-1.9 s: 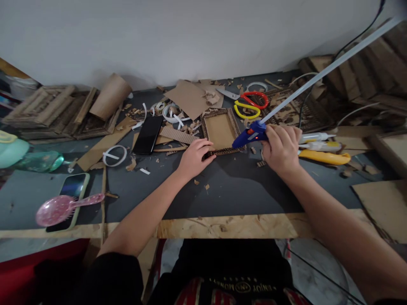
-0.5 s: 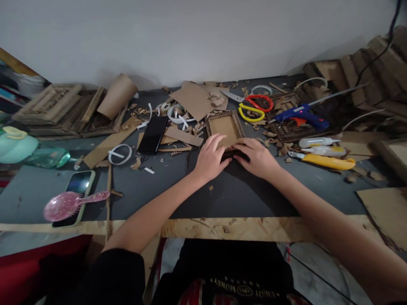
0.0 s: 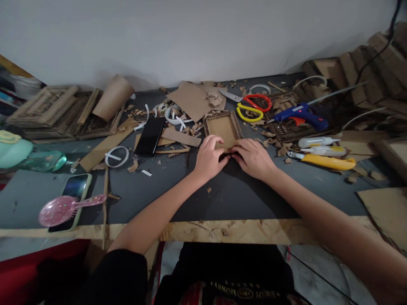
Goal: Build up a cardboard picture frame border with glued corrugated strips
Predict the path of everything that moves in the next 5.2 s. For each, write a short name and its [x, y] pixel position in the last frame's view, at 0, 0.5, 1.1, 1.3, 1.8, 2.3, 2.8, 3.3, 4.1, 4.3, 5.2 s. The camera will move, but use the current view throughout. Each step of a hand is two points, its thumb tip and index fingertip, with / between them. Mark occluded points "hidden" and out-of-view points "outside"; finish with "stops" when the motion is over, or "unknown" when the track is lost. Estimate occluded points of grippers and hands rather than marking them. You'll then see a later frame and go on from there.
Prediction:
left hand: [228, 153]/[226, 155] [220, 157]/[216, 150] [221, 158]/[217, 153] [220, 157]/[216, 156] [224, 160]/[220, 153] [223, 160]/[219, 156] [223, 160]/[222, 155] [223, 160]/[219, 156] [229, 159]/[225, 158] stops
right hand: [234, 153]/[230, 153] [241, 151]/[236, 149] [241, 153]/[237, 151] [242, 153]/[238, 152] [242, 152]/[238, 150] [242, 152]/[238, 151] [242, 152]/[237, 151] [240, 158]/[238, 156] [234, 159]/[230, 158] stops

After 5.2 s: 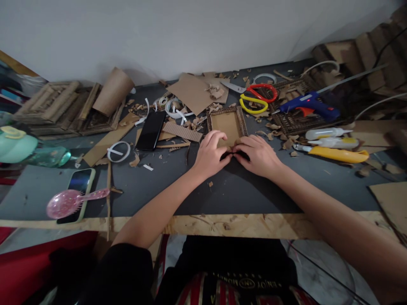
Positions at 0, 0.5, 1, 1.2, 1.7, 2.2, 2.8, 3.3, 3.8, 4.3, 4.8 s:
wide corrugated cardboard strip: [182, 130] [182, 130] [182, 130] [182, 130] [182, 130] [182, 130] [182, 130] [182, 130] [182, 130] [182, 130] [191, 134]
left hand: [230, 152]/[227, 154] [229, 154]/[226, 152] [225, 153]/[221, 153] [227, 153]/[222, 151] [232, 152]/[227, 155] [225, 155]/[221, 153] [223, 155]/[217, 154] [226, 157]/[221, 152] [225, 156]/[221, 152] [224, 153]/[221, 148] [199, 136]/[193, 130]
right hand: [235, 153]/[233, 153] [240, 153]/[236, 149] [242, 150]/[242, 151] [240, 153]/[240, 149] [235, 152]/[235, 151] [240, 152]/[239, 151] [243, 152]/[243, 151] [244, 153]/[242, 149] [243, 153]/[242, 150] [242, 153]/[240, 150] [245, 151]/[241, 147]

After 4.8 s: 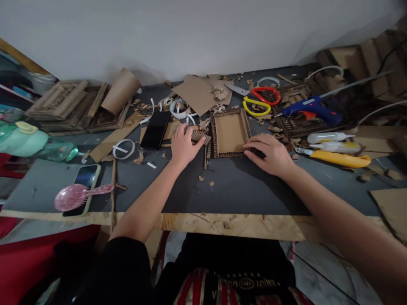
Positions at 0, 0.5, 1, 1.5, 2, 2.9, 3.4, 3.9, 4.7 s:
scissors with red and yellow handles: [251, 96] [251, 96] [251, 96] [251, 96] [251, 96] [252, 95] [260, 118] [274, 160] [264, 169]
wide corrugated cardboard strip: [194, 135] [199, 120] [201, 121] [198, 124] [232, 132] [214, 133] [210, 133] [204, 135] [203, 137]
left hand: [202, 136]/[196, 131] [198, 134]/[204, 125] [204, 138]/[207, 135] [210, 141]/[212, 131] [226, 160]/[239, 158] [226, 146]/[222, 146] [225, 146]/[220, 146] [226, 146]/[223, 146] [226, 147]/[223, 149]
right hand: [246, 152]/[243, 148] [248, 150]/[243, 147] [247, 151]/[242, 149] [247, 150]/[241, 149] [247, 157]/[244, 158] [242, 91]/[262, 99] unknown

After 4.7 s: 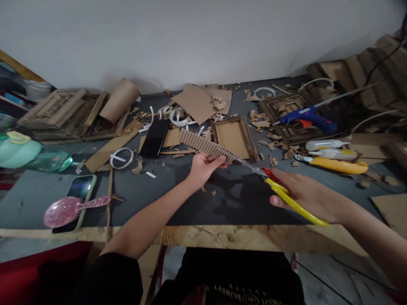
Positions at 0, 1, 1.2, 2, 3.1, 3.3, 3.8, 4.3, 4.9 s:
scissors with red and yellow handles: [266, 177] [266, 178] [265, 177] [266, 181] [265, 187] [264, 188] [264, 188] [263, 185] [265, 184]
wide corrugated cardboard strip: [206, 147] [208, 146] [208, 145] [214, 150] [220, 152] [219, 154] [222, 160] [227, 165] [231, 166]
left hand: [228, 156]/[224, 157] [225, 153]/[223, 158] [223, 150]/[220, 155] [228, 157]/[224, 163] [221, 153]/[218, 158] [220, 150]/[216, 156] [223, 154]/[219, 159] [227, 160]/[223, 163] [224, 158]/[221, 160]
right hand: [263, 195]/[270, 187] [258, 185]/[276, 194] [257, 185]/[277, 195] [256, 189]/[276, 197] [254, 191]/[270, 204] [253, 197]/[273, 204] [252, 195]/[268, 205] [250, 195]/[270, 197] [253, 193]/[272, 197]

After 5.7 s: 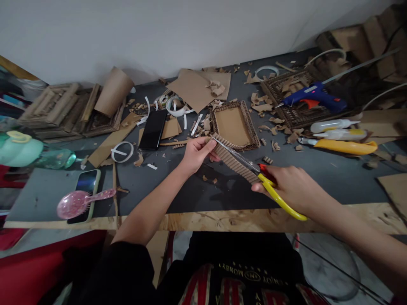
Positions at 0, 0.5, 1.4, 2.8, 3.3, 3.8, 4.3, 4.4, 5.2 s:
scissors with red and yellow handles: [260, 173] [255, 173] [302, 148] stops
wide corrugated cardboard strip: [233, 161] [231, 164] [191, 128] stops
narrow corrugated cardboard strip: [238, 147] [238, 137] [238, 137] [239, 142] stops
left hand: [220, 140]/[216, 149] [224, 145]/[219, 154] [201, 130]/[196, 119] [228, 150]/[231, 143] [226, 145]/[229, 137] [227, 150]/[227, 144] stops
right hand: [246, 182]/[267, 185] [243, 178]/[262, 186] [289, 141]/[299, 138] [257, 136]/[251, 136] [258, 135]/[251, 134] [258, 136]/[251, 137] stops

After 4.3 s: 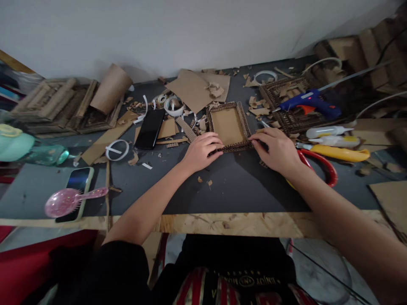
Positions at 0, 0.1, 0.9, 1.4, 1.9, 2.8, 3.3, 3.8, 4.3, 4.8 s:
scissors with red and yellow handles: [296, 153] [296, 153] [296, 153] [296, 153] [296, 153] [296, 153] [290, 151] [275, 153] [226, 153] [226, 145]
narrow corrugated cardboard strip: [234, 144] [234, 144] [234, 144] [234, 145] [234, 145] [241, 152] [230, 146] [213, 134] [205, 134] [202, 130]
left hand: [224, 151]/[223, 149] [223, 152]/[224, 149] [224, 152]/[223, 149] [224, 152]/[224, 148] [224, 152]/[224, 148] [237, 158]/[235, 161] [229, 149]/[226, 155] [212, 138]/[213, 144] [208, 132]/[205, 145] [205, 128]/[202, 140]
right hand: [254, 140]/[247, 140] [254, 141]/[247, 141] [256, 142]/[245, 140] [256, 143]/[248, 139] [254, 142]/[250, 140] [291, 154]/[288, 150] [296, 169]/[303, 157] [276, 165]/[276, 165] [232, 162]/[252, 169] [229, 155]/[252, 162]

